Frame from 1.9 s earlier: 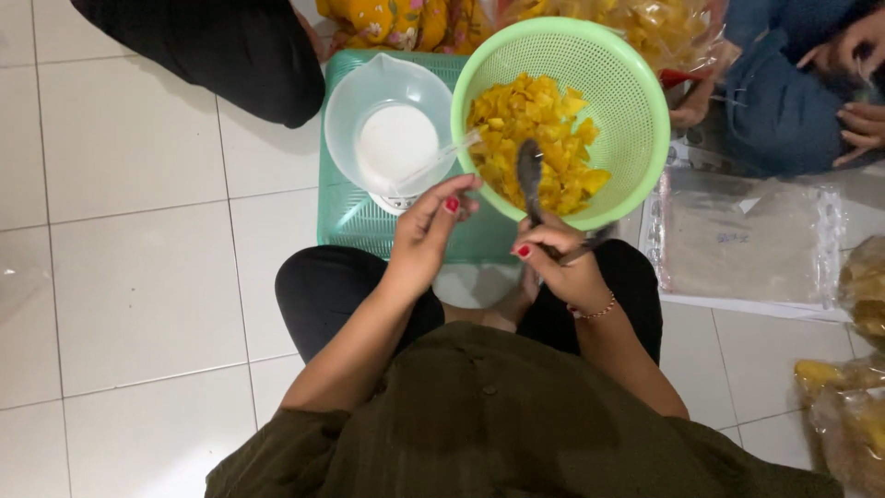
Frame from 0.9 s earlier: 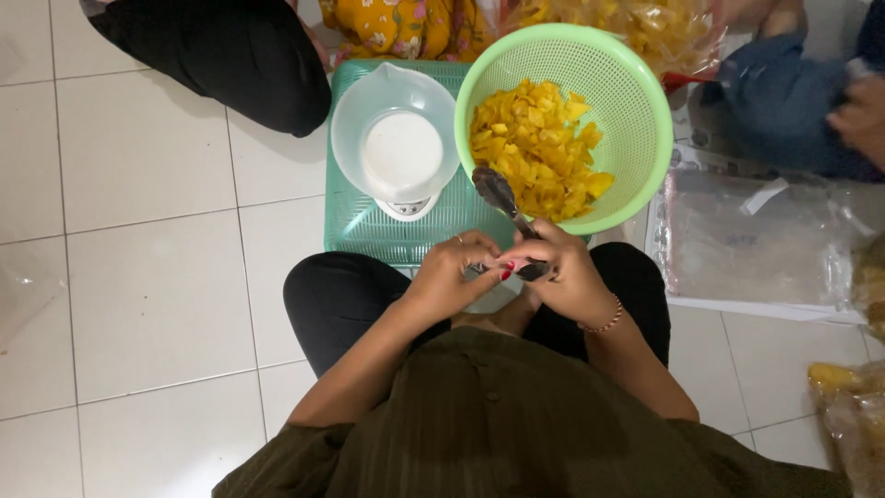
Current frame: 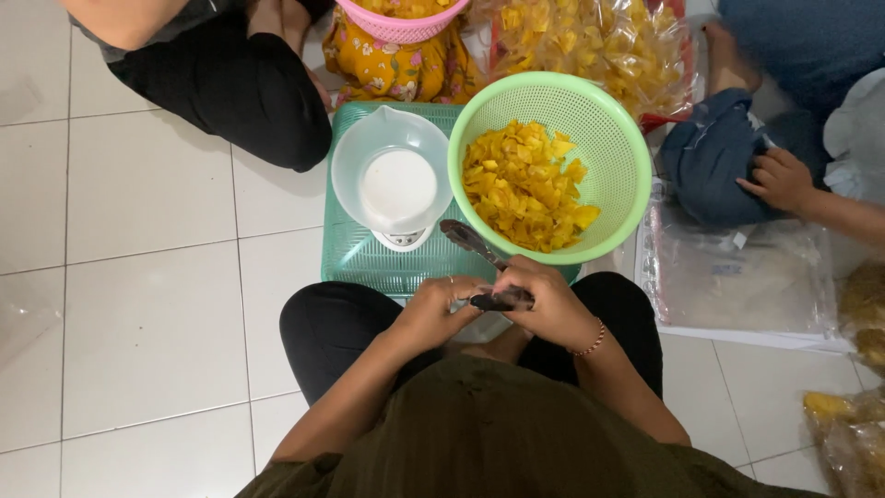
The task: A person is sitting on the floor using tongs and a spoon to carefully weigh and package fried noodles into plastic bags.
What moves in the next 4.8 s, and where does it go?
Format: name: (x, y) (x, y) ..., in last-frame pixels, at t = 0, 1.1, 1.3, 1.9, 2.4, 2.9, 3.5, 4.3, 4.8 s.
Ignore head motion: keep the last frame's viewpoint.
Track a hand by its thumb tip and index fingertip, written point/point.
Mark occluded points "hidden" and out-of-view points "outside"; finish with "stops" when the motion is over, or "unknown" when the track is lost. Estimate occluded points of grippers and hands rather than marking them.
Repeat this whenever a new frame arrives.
metal tongs: (492, 267) (496, 261) (522, 234) (547, 235) (491, 276) (491, 247) (469, 293) (482, 270) (484, 258)
small clear plastic bag: (477, 307) (480, 302) (476, 288) (520, 260) (439, 284) (421, 275) (435, 288) (440, 279) (436, 267)
left hand: (484, 305)/(482, 307) (464, 311)/(473, 283) (422, 306)/(433, 294) (437, 304)/(424, 228) (472, 301)/(399, 221) (429, 278)/(370, 219) (430, 270)/(388, 226) (436, 275)/(405, 228) (432, 266)/(398, 221)
right hand: (496, 305)/(498, 295) (510, 301)/(512, 294) (527, 288)/(523, 284) (517, 260)/(512, 256) (460, 307)/(456, 303) (456, 308)/(465, 271) (458, 295)/(452, 289) (469, 275)/(472, 276) (475, 272)/(474, 272)

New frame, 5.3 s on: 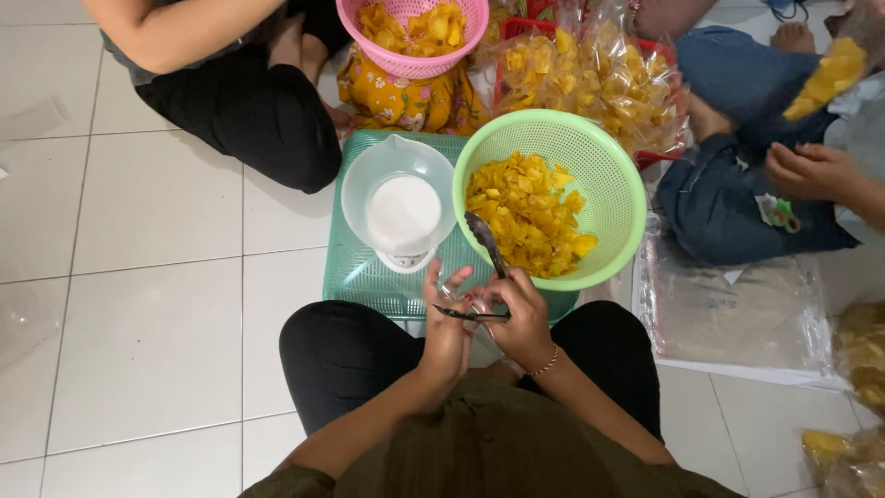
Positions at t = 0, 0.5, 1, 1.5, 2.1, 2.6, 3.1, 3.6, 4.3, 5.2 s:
metal tongs: (487, 274) (495, 275) (498, 272) (562, 285) (511, 297) (548, 245) (569, 236) (524, 284) (496, 277) (534, 232)
small clear plastic bag: (454, 297) (461, 294) (466, 291) (378, 192) (394, 196) (395, 228) (390, 221) (398, 201) (399, 211) (437, 236)
yellow fried chip: hidden hidden hidden hidden hidden hidden hidden (475, 264) (444, 239) (457, 240)
left hand: (472, 303)/(435, 261) (460, 294)/(431, 252) (466, 301)/(444, 254) (405, 222)/(379, 182) (422, 237)/(404, 200) (399, 238)/(396, 213) (394, 230)/(389, 209) (419, 218)/(410, 186) (431, 233)/(431, 211) (438, 227)/(448, 214)
right hand: (473, 295)/(484, 298) (482, 312)/(488, 300) (487, 301)/(492, 293) (610, 332)/(540, 314) (573, 308)/(504, 332) (554, 259)/(577, 236) (585, 257)/(587, 245) (564, 301)/(542, 306) (515, 307)/(506, 269) (511, 276)/(511, 283)

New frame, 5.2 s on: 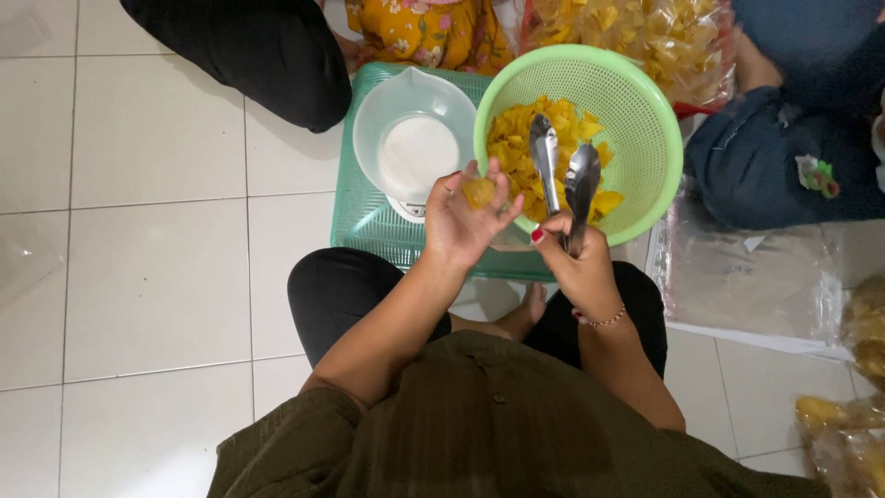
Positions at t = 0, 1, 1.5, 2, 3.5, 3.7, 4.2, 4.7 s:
metal tongs: (564, 187) (606, 169) (597, 149) (623, 160) (523, 217) (514, 223) (509, 226) (585, 215)
small clear plastic bag: (456, 187) (446, 199) (444, 198) (445, 199) (450, 184) (442, 183) (438, 188) (422, 188)
yellow fried chip: (477, 192) (451, 203) (450, 205) (449, 206) (458, 184) (451, 186) (425, 179) (405, 182)
left hand: (458, 177)/(469, 164) (432, 187)/(441, 170) (430, 189)/(440, 172) (428, 189)/(441, 170) (447, 171)/(449, 152) (441, 176)/(439, 153) (450, 185)/(443, 163) (419, 183)/(417, 167)
right hand: (535, 233)/(534, 241) (624, 184)/(632, 192) (613, 173)/(609, 166) (635, 181)/(641, 177) (544, 239)/(546, 215) (535, 248)/(540, 217) (530, 256)/(534, 220) (596, 238)/(611, 214)

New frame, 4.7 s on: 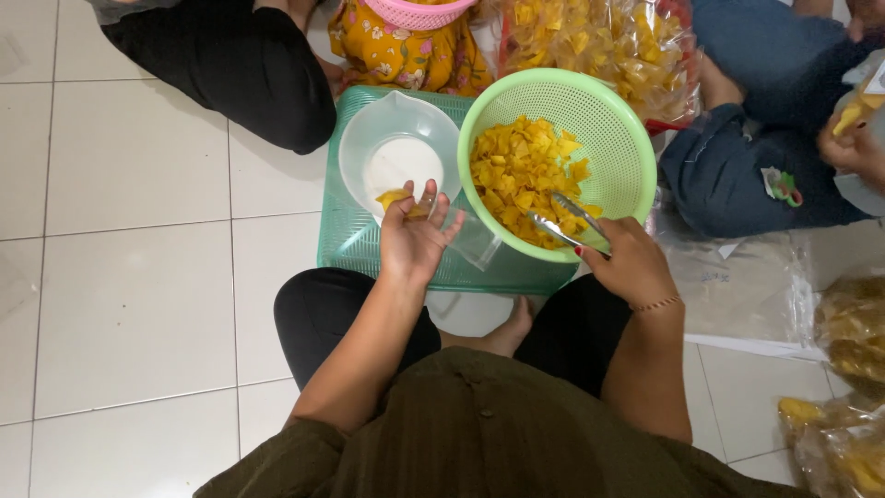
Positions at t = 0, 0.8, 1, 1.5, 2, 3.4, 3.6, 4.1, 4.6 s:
metal tongs: (571, 228) (561, 217) (566, 217) (570, 214) (569, 216) (590, 193) (599, 186) (729, 258) (655, 244)
small clear plastic bag: (412, 206) (416, 221) (416, 220) (416, 222) (417, 219) (420, 233) (417, 246) (419, 257) (454, 270)
yellow fried chip: (396, 201) (403, 212) (403, 212) (403, 212) (405, 211) (404, 220) (402, 234) (405, 244) (438, 254)
left hand: (409, 202)/(407, 186) (419, 216)/(419, 199) (418, 216)/(418, 198) (418, 216)/(420, 198) (420, 217)/(421, 199) (418, 225)/(420, 207) (415, 239)/(419, 221) (415, 251)/(423, 228) (446, 260)/(450, 238)
right hand: (583, 251)/(596, 227) (572, 232)/(589, 219) (575, 232)/(591, 219) (581, 230)/(587, 223) (582, 234)/(590, 224) (601, 217)/(607, 204) (608, 212)/(621, 194) (742, 289)/(722, 263) (702, 255)/(684, 239)

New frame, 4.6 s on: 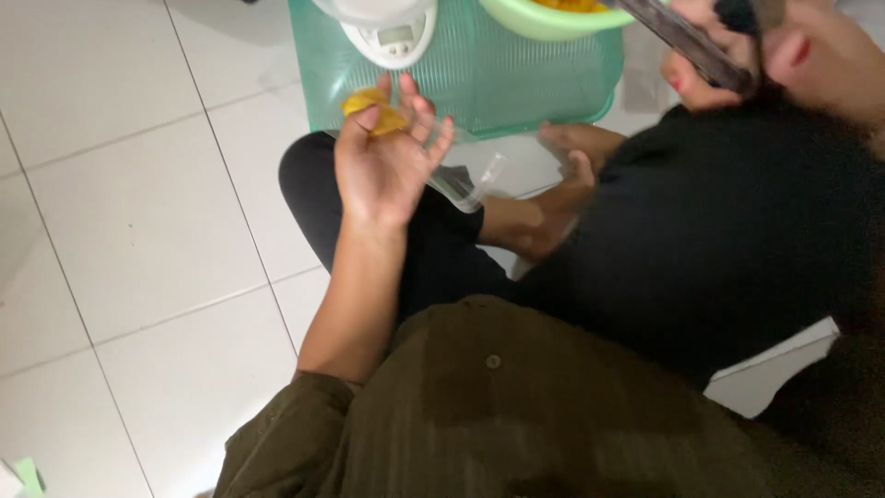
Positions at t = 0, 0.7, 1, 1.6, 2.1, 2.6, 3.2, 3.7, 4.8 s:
metal tongs: (705, 41) outside outside outside outside outside outside outside outside
small clear plastic bag: (394, 127) (361, 104) (426, 54) outside outside outside outside outside outside
yellow fried chip: (366, 107) (325, 82) (393, 26) outside outside outside outside outside outside
left hand: (377, 114)/(381, 79) (326, 89)/(332, 47) (399, 34)/outside outside outside outside outside outside outside
right hand: (782, 42)/(755, 25) outside outside outside outside outside outside outside outside

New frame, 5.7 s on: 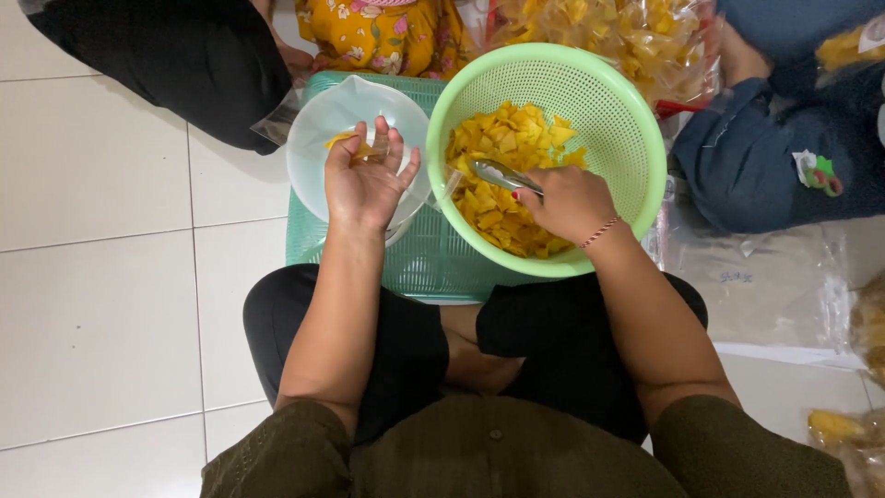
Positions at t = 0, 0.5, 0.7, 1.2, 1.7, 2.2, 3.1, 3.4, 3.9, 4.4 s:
metal tongs: (507, 178) (503, 188) (515, 179) (513, 189) (499, 176) (510, 178) (533, 186) (524, 203) (532, 166) (510, 172)
small clear plastic bag: (357, 151) (355, 151) (355, 151) (348, 149) (376, 155) (367, 156) (365, 154) (365, 153) (365, 154) (372, 150)
yellow fried chip: (343, 141) (341, 141) (341, 142) (331, 145) (362, 147) (345, 146) (345, 143) (344, 141) (345, 143) (353, 141)
yellow fried chip: hidden hidden hidden (449, 172) (414, 167) (395, 163) stops
left hand: (356, 139)/(358, 128) (355, 138)/(355, 129) (355, 141)/(355, 132) (351, 139)/(348, 131) (382, 145)/(378, 132) (360, 141)/(361, 133) (360, 139)/(360, 130) (360, 136)/(361, 128) (359, 137)/(360, 128) (368, 137)/(370, 129)
right hand: (527, 194)/(530, 184) (526, 202)/(522, 195) (539, 194)/(531, 182) (535, 205)/(522, 176) (515, 204)/(517, 161) (531, 197)/(533, 175) (553, 201)/(559, 182) (549, 212)/(542, 198) (552, 180)/(543, 159) (532, 191)/(522, 161)

